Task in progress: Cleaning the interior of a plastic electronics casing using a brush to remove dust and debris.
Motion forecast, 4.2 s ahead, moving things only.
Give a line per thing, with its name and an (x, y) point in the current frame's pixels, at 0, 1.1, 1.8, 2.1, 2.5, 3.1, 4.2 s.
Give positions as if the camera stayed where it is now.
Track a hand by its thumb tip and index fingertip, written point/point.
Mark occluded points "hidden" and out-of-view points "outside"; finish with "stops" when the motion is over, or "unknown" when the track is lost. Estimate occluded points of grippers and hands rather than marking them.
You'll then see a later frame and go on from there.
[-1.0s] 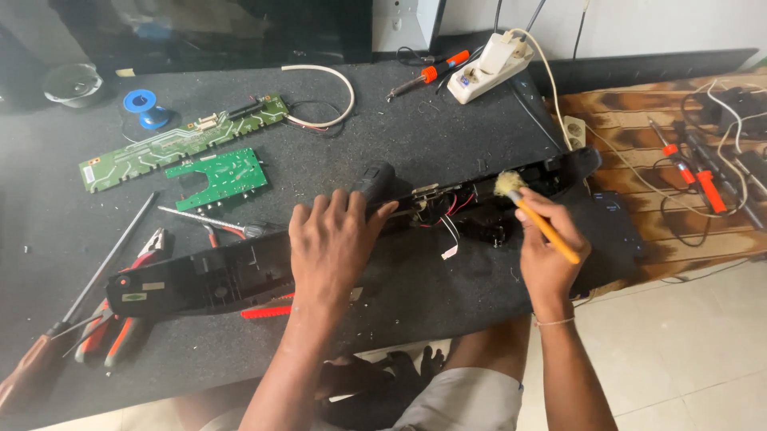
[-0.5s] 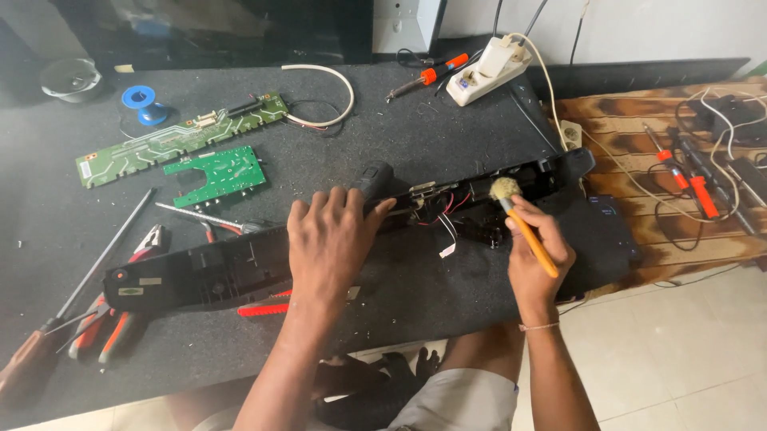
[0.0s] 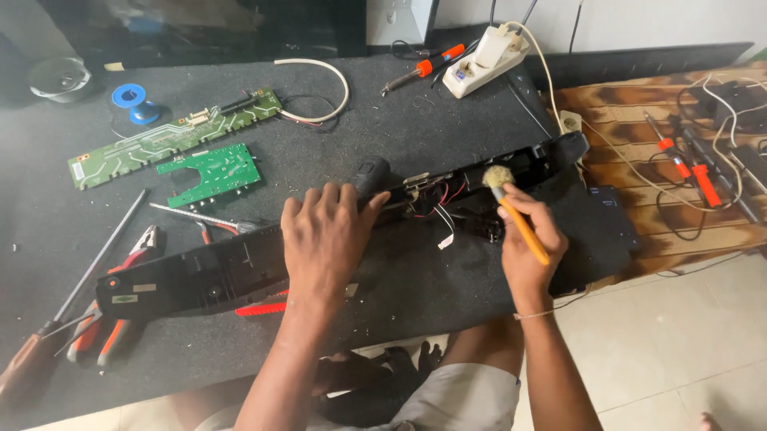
orange-handled paintbrush: (518, 219) (533, 206) (551, 195) (545, 192) (547, 186) (588, 198) (558, 216)
right hand: (501, 204)/(506, 201) (513, 198)/(518, 193) (528, 188)/(533, 183) (522, 185)/(526, 179) (537, 178)/(539, 170) (572, 194)/(578, 182) (532, 217)/(537, 210)

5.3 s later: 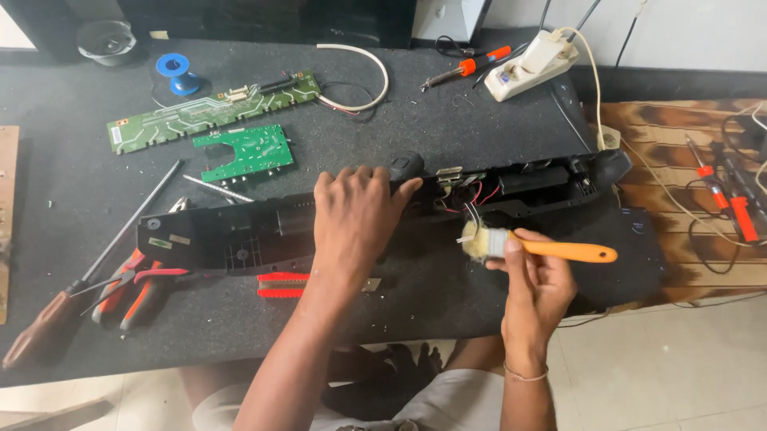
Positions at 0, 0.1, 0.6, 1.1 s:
orange-handled paintbrush: (541, 249) (549, 258) (472, 271) (473, 268)
long black plastic casing: (383, 215) (382, 211) (412, 203) (414, 203)
left hand: (417, 183)/(378, 194) (417, 181)/(377, 200) (421, 179)/(380, 194) (417, 174)/(388, 176)
right hand: (511, 243)/(518, 237) (523, 252)/(524, 249) (464, 264)/(451, 277) (459, 263)/(452, 275)

